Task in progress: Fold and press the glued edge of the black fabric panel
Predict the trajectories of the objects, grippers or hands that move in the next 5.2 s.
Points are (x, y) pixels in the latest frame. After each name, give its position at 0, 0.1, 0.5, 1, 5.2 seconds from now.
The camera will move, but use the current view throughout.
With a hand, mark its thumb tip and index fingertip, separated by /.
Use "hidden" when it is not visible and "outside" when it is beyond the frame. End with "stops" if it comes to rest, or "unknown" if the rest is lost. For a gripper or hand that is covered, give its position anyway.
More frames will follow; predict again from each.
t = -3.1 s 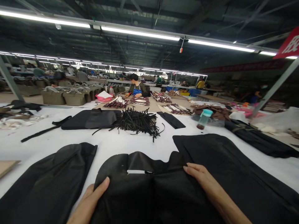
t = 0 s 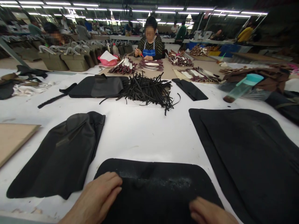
black fabric panel with glued slit: (154, 193) (152, 193) (154, 199) (150, 199) (153, 184)
left hand: (124, 182)/(128, 184) (128, 178)/(134, 178) (149, 168)/(150, 167) (139, 158)/(136, 165) (117, 155)/(117, 155)

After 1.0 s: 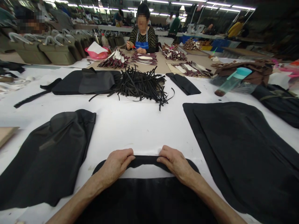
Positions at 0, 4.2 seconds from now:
black fabric panel with glued slit: (146, 196) (149, 182)
left hand: (134, 156)/(131, 163) (110, 155)/(110, 155)
right hand: (158, 158)/(161, 164) (195, 160)/(185, 157)

